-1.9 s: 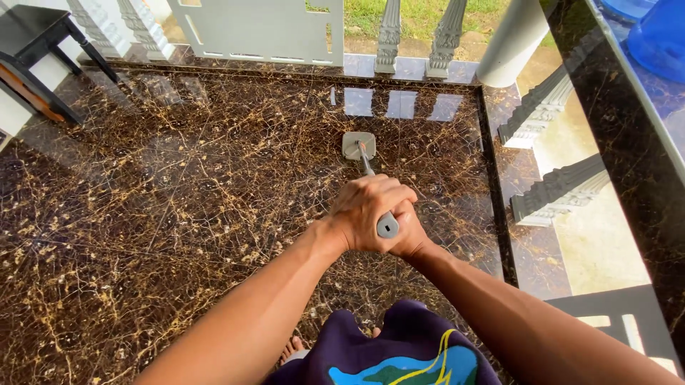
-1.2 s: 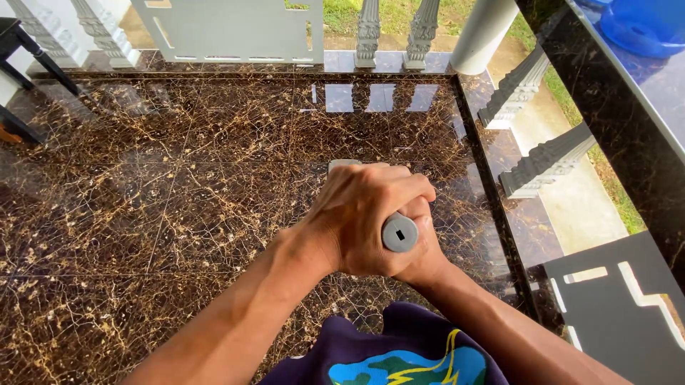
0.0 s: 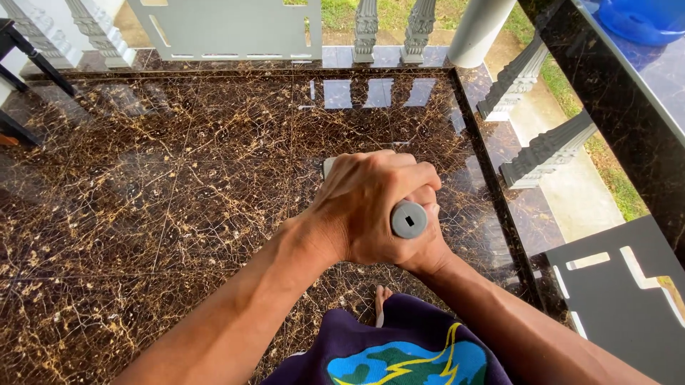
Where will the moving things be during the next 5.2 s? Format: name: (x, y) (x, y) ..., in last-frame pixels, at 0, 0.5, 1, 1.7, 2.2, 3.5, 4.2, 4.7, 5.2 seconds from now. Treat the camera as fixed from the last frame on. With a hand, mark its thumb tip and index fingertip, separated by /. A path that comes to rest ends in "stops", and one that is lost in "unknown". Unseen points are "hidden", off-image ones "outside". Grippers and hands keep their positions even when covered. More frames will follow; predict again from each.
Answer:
gray flat mop with long handle: (334, 166) (341, 135) (339, 88) (338, 67) (333, 98) (314, 182) (281, 179) (311, 140) (310, 87)
left hand: (416, 215)/(419, 202) (369, 185)/(381, 162) (360, 119)/(368, 105) (359, 96)/(365, 85) (364, 135)/(369, 122) (342, 246)/(350, 221) (340, 246)/(343, 217) (335, 191)/(346, 168) (332, 120)/(337, 107)
right hand: (368, 222)/(376, 202) (343, 204)/(344, 186) (339, 148)/(347, 142) (338, 125)/(344, 119) (341, 158)/(347, 147) (319, 246)/(323, 231) (305, 250)/(307, 228) (316, 204)/(316, 188) (313, 145)/(317, 136)

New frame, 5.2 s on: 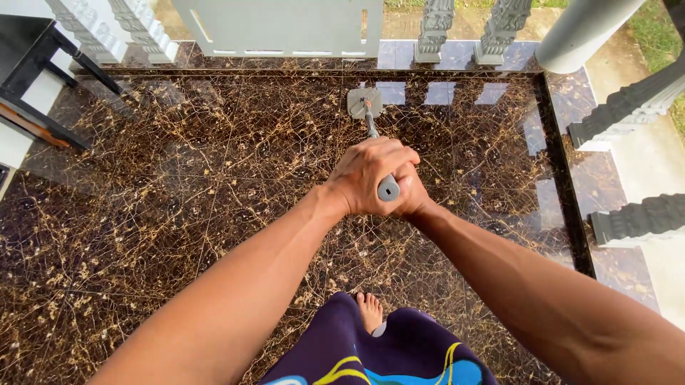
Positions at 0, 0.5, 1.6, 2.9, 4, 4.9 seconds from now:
gray flat mop with long handle: (372, 129) (370, 118) (337, 311) (321, 384) (359, 105) (357, 178)
left hand: (402, 184)/(409, 165) (399, 170)/(405, 154) outside outside (389, 156)/(398, 136) (403, 252)/(412, 227)
right hand: (368, 198)/(373, 187) (362, 180)/(364, 174) (344, 352)/(338, 321) outside (350, 173)/(363, 164) (354, 251)/(360, 218)

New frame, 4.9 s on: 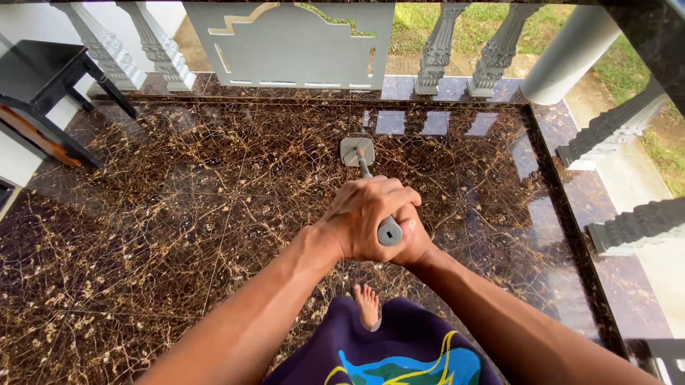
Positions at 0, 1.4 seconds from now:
gray flat mop with long handle: (365, 170) (344, 350)
left hand: (405, 226)/(411, 207) outside
right hand: (362, 235)/(367, 206) outside

